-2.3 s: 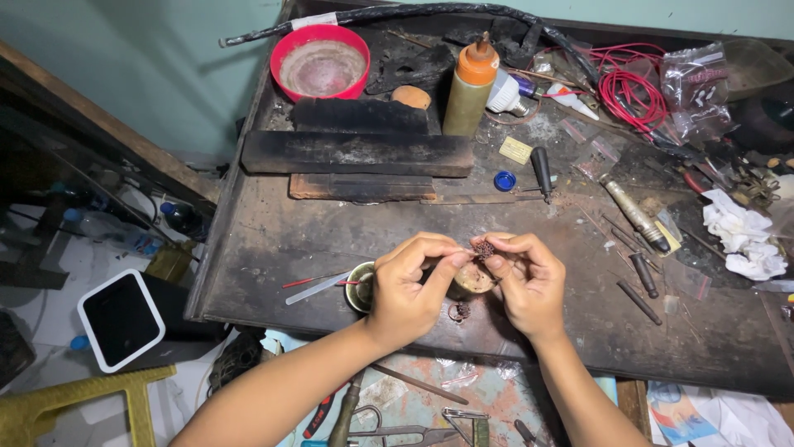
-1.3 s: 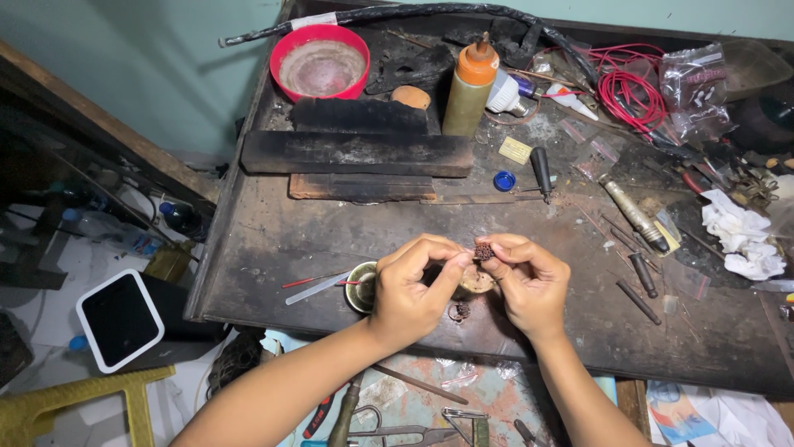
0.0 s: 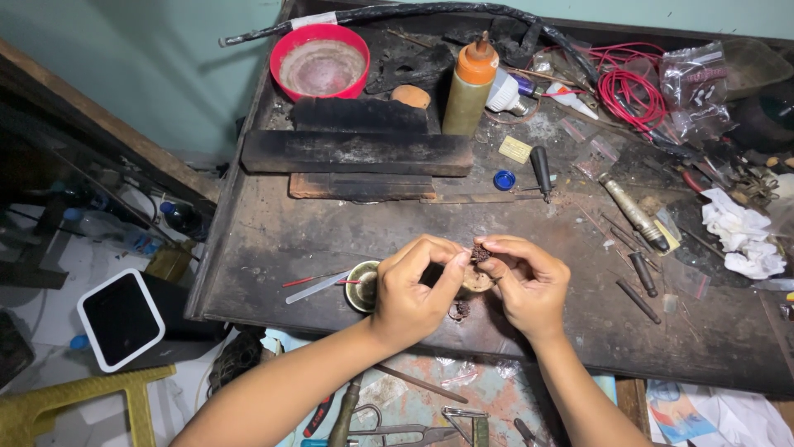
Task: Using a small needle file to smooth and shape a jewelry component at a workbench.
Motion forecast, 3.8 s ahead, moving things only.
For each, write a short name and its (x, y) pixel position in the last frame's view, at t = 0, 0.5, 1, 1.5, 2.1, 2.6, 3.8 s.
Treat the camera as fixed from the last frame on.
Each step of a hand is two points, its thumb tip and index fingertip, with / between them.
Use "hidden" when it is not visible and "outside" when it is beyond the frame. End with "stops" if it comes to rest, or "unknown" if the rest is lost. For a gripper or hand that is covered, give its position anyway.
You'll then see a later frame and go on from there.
left hand: (461, 252)/(453, 273) (463, 255)/(454, 275) (461, 251)/(457, 261) (459, 251)/(456, 256) (460, 254)/(461, 256) (464, 256)/(466, 259) (467, 257)/(467, 260)

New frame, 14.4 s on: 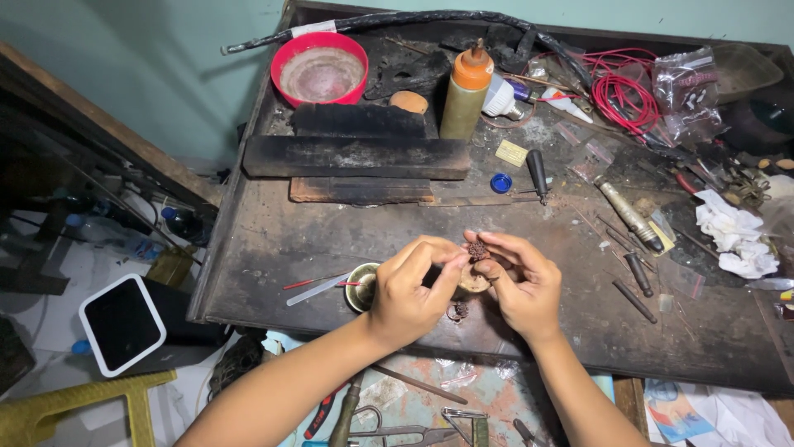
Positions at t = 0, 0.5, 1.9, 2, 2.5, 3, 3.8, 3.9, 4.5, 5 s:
left hand: (462, 254)/(454, 266) (464, 256)/(456, 266) (473, 235)/(467, 238) (468, 239)/(465, 244) (464, 241)/(461, 246) (467, 248)/(467, 252) (474, 254)/(469, 264) (474, 256)/(469, 265) (475, 257)/(471, 265) (461, 248)/(457, 253)

